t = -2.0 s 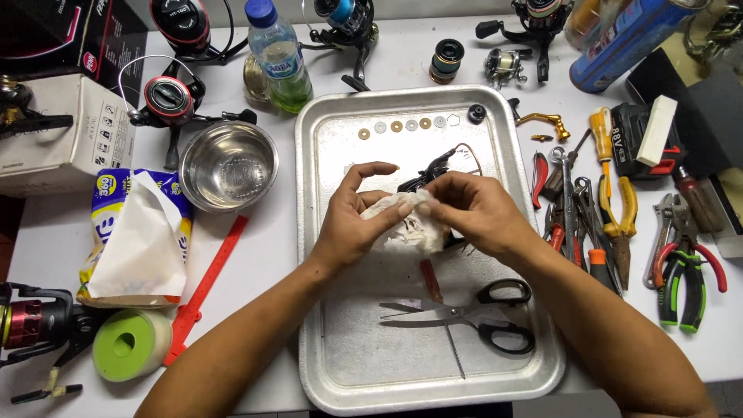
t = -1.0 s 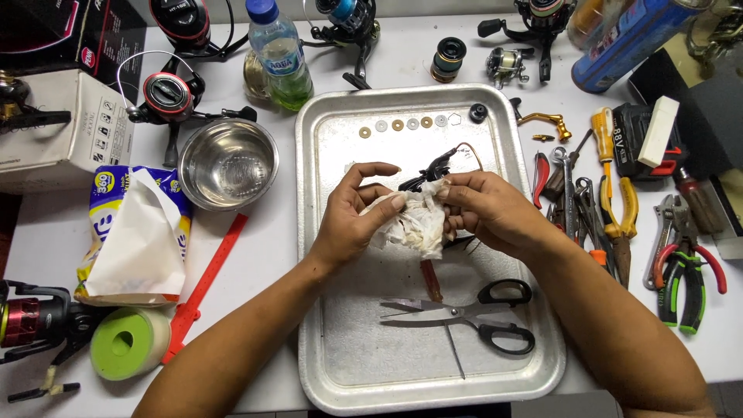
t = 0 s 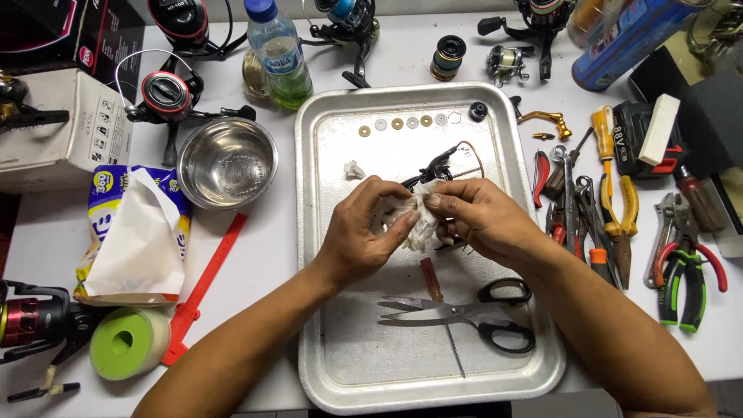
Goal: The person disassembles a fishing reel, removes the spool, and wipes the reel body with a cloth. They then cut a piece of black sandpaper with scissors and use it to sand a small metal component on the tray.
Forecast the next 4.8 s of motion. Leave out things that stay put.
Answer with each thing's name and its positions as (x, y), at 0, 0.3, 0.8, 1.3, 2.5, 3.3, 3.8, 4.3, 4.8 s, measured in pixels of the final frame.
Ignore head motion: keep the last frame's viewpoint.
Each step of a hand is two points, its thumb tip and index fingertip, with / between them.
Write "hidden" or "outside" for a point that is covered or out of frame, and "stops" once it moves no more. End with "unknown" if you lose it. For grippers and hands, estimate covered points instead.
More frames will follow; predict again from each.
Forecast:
crumpled white tissue: (418, 221) (417, 220) (408, 217) (402, 237) (381, 213) (379, 229) (392, 234) stops
left hand: (416, 214)/(412, 195) (413, 209)/(415, 196) (404, 200)/(403, 193) (416, 203)/(415, 201) (381, 180)/(394, 166) (392, 192)/(396, 186) (400, 204)/(397, 199) (395, 199)/(392, 196) (395, 198)/(392, 195)
right hand: (426, 197)/(414, 204) (427, 204)/(415, 210) (427, 200)/(421, 204) (416, 210)/(417, 196) (499, 140)/(503, 133) (472, 139)/(471, 135) (554, 116)/(554, 107) (642, 126)/(692, 111) (628, 139)/(686, 116)

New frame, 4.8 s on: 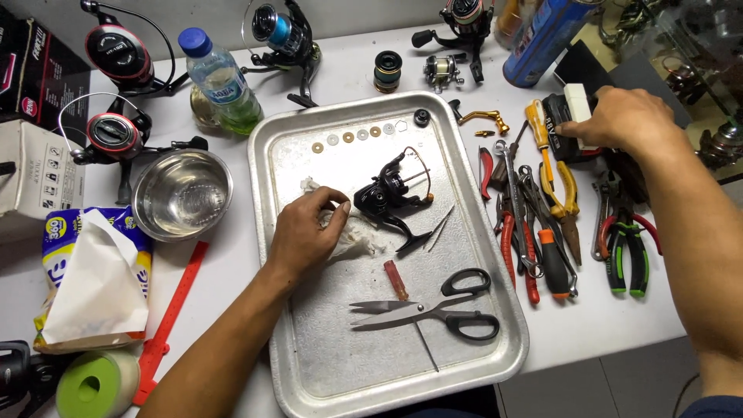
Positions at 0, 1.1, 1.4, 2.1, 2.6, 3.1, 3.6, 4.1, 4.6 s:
crumpled white tissue: (354, 238) (355, 236) (353, 236) (355, 236) (362, 231) (290, 207) stops
black sandpaper piece: (580, 65) (580, 65) (580, 65) (593, 85) (621, 101) (399, 179) (363, 220) (388, 253) (487, 164)
left hand: (349, 207)/(347, 204) (350, 208)/(348, 203) (350, 208)/(348, 205) (350, 207)/(350, 203) (349, 203)/(346, 200) (350, 221)/(352, 200) (350, 221)/(348, 221) (376, 249)/(376, 252) (475, 161)/(477, 176)
right hand: (557, 127)/(604, 102) (637, 78)/(634, 74) (626, 65)/(632, 64) (599, 100)/(628, 99) (648, 43)/(671, 44) (425, 159)/(428, 152) (386, 189)/(386, 196) (402, 224)/(411, 231) (528, 197)/(550, 141)

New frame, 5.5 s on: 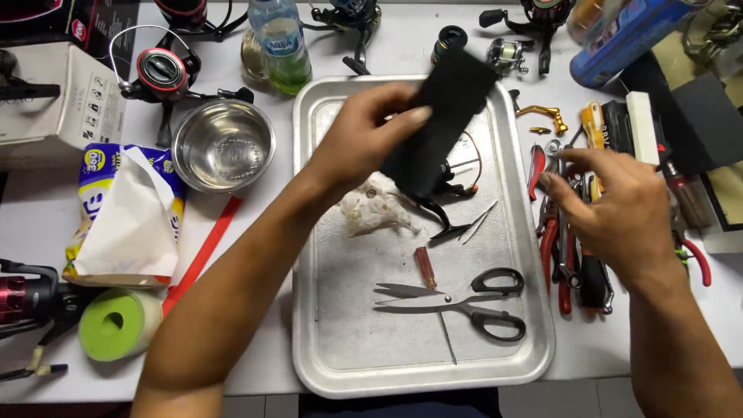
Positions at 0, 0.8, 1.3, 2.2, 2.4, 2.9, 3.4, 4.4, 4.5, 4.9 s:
black sandpaper piece: (439, 121) (373, 193) (366, 216) (377, 236) (384, 249) (384, 249) (384, 249) (372, 266) (370, 270) (374, 294)
narrow black sandpaper strip: hidden hidden hidden hidden hidden hidden hidden (399, 210) (399, 214) (389, 194)
black-handled scissors: (450, 302) (454, 305) (506, 221) (469, 222) (461, 226) (462, 228) (459, 228) (441, 230) (441, 231) (458, 237)
left hand: (426, 112)/(433, 112) (371, 191)/(364, 131) (360, 214)/(373, 139) (380, 243)/(354, 127) (389, 253)/(375, 140) (387, 252)/(375, 140) (389, 251)/(377, 141) (386, 211)/(385, 207) (384, 212)/(385, 207) (376, 193)/(377, 193)
right hand: (543, 180)/(559, 159) (503, 337)/(514, 306) (527, 277)/(518, 232) (490, 272)/(486, 232) (482, 275)/(482, 239) (478, 279)/(484, 242) (479, 270)/(478, 240) (474, 272)/(476, 242) (483, 262)/(469, 234) (495, 281)/(507, 258)

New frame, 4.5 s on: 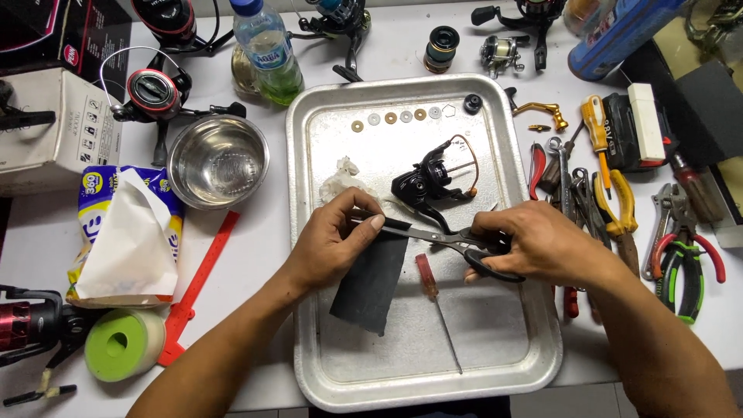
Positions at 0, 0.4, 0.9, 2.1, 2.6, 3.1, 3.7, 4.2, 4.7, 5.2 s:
black sandpaper piece: (369, 281) (374, 305) (374, 305) (374, 305) (374, 305) (371, 309) (393, 258) (705, 108) (703, 107) (699, 118)
narrow black sandpaper strip: (395, 224) (384, 204) (366, 176) (330, 154) (365, 185) (365, 178) (356, 169) (364, 173) stops
black-handled scissors: (441, 238) (458, 243) (462, 231) (444, 276) (417, 321) stops
left hand: (380, 223)/(381, 218) (371, 204)/(373, 204) (351, 192)/(353, 182) (323, 171)/(319, 165) (352, 198)/(350, 189) (356, 189)/(352, 182) (347, 183)/(343, 176) (353, 186)/(349, 179) stops
right hand: (485, 269)/(470, 240) (498, 288)/(509, 264) (473, 285)/(483, 251) (481, 299)/(486, 278) (464, 332)/(458, 303) (395, 292)/(369, 272) (421, 246)/(415, 234) (724, 129)/(741, 131) (689, 142)/(715, 137) (428, 344)/(435, 313)

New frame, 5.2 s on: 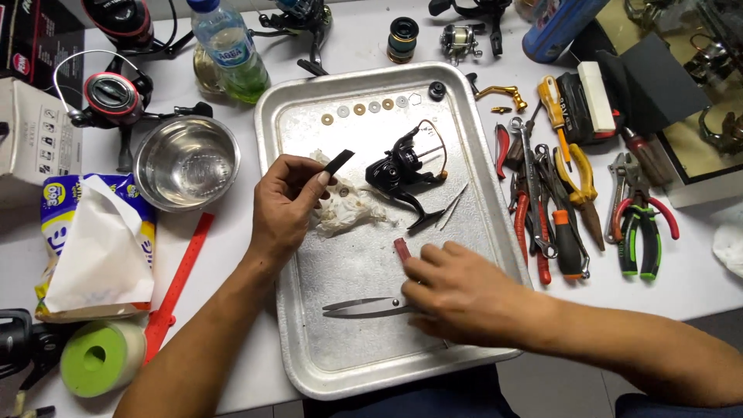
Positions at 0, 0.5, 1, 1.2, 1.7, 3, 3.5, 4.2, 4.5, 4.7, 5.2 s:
crumpled white tissue: (347, 209) (347, 209) (347, 209) (347, 209) (347, 209) (346, 230) (354, 230) (340, 235) (338, 239) (353, 224) (353, 224)
narrow black sandpaper strip: (337, 163) (338, 164) (343, 165) (355, 173) hidden (471, 153) (429, 207) (391, 218) (370, 226) (374, 228) (384, 231)
black-handled scissors: (399, 303) (420, 279) (580, 167) (570, 168) stops
small metal ring component: (342, 192) (342, 192) (342, 192) (342, 192) (342, 192) hidden hidden hidden (335, 219) (356, 229) (376, 232)
left hand: (327, 178)/(323, 171) (328, 176)/(322, 172) (333, 182)/(326, 163) (344, 189)/(336, 165) (385, 239)/(384, 211) (331, 231)/(336, 206) (342, 221)/(334, 211) (342, 215)/(346, 206) (331, 209)/(335, 183) (350, 221)/(351, 185) (375, 234)/(375, 193)
right hand: (412, 322)/(416, 291) (426, 289)/(435, 281) (567, 163)/(589, 167) (544, 147)/(573, 137) (414, 241)/(407, 242) (443, 160)/(453, 150) (413, 213)/(408, 203) (363, 235)/(360, 203) (353, 249)/(350, 231) (393, 201)/(365, 217) (391, 241)/(379, 215)

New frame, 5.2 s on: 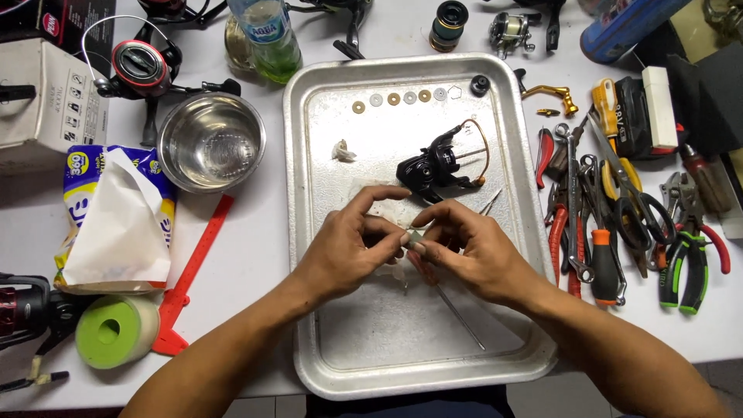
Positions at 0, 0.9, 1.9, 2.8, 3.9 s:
narrow black sandpaper strip: (413, 238) (423, 243) (437, 247) (426, 246) (433, 245)
small metal ring component: (405, 238) (421, 246) (421, 250) (417, 253) hidden
left hand: (405, 241)/(409, 197) (418, 254)/(424, 203) (424, 256)/(429, 214) (425, 266)/(432, 215) (421, 272)/(436, 209)
right hand: (420, 249)/(410, 220) (423, 249)/(419, 234) (424, 250)/(417, 245) (424, 253)/(423, 247) (429, 254)/(428, 244)

